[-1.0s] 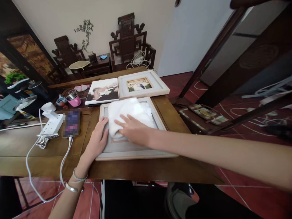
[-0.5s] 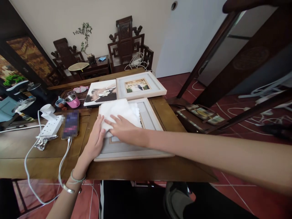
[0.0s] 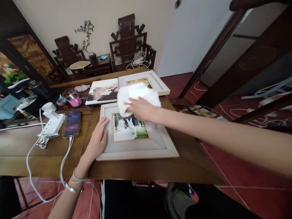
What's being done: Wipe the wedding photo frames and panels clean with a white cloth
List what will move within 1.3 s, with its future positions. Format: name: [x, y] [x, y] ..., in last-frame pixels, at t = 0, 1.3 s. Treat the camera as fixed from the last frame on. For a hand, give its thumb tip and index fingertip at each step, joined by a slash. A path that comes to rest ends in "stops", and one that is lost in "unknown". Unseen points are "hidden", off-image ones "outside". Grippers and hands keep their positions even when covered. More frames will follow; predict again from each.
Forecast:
white cloth: [138, 99] [164, 130]
left hand: [107, 130]/[110, 120] [105, 129]/[101, 117]
right hand: [136, 111]/[128, 113] [167, 151]/[150, 155]

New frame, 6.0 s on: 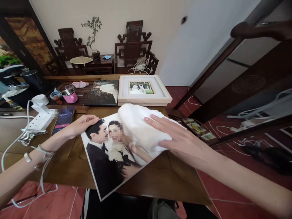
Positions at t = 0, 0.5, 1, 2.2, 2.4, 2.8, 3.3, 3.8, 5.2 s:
white cloth: [146, 127] [150, 128] [147, 133] [135, 116] [139, 119] [141, 147] [143, 115] [136, 142] [156, 125]
close-up wedding portrait panel: [120, 149] [129, 133] stops
left hand: [102, 119]/[100, 126] [114, 119]/[109, 116] [115, 127]/[109, 114] [107, 125]/[110, 118] stops
right hand: [162, 139]/[153, 147] [158, 141]/[147, 145] [159, 146]/[136, 144] [143, 131]/[126, 128] [140, 136]/[125, 129] [148, 173]/[126, 164] [148, 128]/[131, 123] [143, 164]/[122, 159] [161, 144]/[144, 138]

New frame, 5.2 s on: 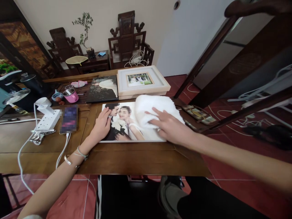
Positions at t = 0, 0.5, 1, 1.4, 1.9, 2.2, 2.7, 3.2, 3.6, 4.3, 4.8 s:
white cloth: [156, 111] [145, 109] [156, 139] [146, 109] [150, 133] [139, 119] [138, 128] [132, 110] [134, 117] [133, 106] [139, 127]
right hand: [162, 128]/[146, 125] [155, 123]/[139, 122] [159, 159]/[145, 154] [155, 123]/[139, 122] [155, 154]/[138, 150] [149, 135]/[131, 135] [142, 151]/[127, 146] [135, 124]/[122, 121] [137, 134]/[124, 130] [133, 121]/[119, 117] [144, 145]/[125, 142]

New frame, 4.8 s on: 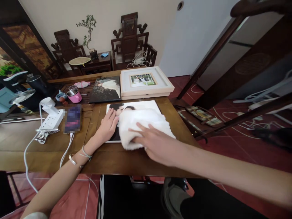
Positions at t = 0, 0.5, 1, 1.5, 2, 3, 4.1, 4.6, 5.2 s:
white cloth: [144, 127] [118, 103] [151, 104] [151, 134] [158, 108] [162, 116] [161, 125] [147, 112] [153, 139]
right hand: [149, 145]/[129, 142] [120, 111]/[106, 111] [158, 108]/[143, 108] [166, 147]/[149, 153] [170, 121]/[153, 120] [173, 132]/[159, 133] [168, 144]/[153, 144] [155, 125]/[140, 125] [158, 160]/[145, 159]

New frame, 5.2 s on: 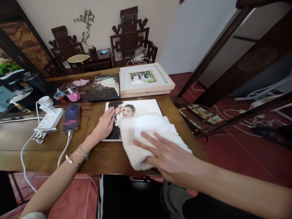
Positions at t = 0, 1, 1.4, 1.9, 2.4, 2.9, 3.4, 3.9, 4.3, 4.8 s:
white cloth: [151, 138] [143, 135] [139, 101] [140, 135] [140, 108] [140, 117] [127, 124] [139, 106] [115, 101] [150, 101]
right hand: [157, 160]/[143, 159] [150, 155]/[134, 154] [140, 115]/[129, 113] [144, 158]/[130, 155] [140, 125]/[128, 121] [142, 134]/[128, 130] [132, 144]/[117, 142] [142, 117]/[127, 114] [117, 110]/[104, 109] [154, 106]/[139, 105]

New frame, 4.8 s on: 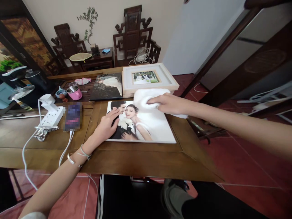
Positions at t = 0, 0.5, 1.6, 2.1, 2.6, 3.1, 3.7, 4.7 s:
white cloth: [154, 102] [153, 131] [162, 137] [155, 102] [168, 136] [154, 101] [164, 141] [158, 139]
right hand: [159, 107]/[143, 105] [167, 146]/[149, 149] [175, 154]/[167, 160] [168, 115]/[153, 114] [184, 155]/[176, 163] [165, 112]/[151, 111] [172, 161]/[164, 166] [165, 159]/[150, 159]

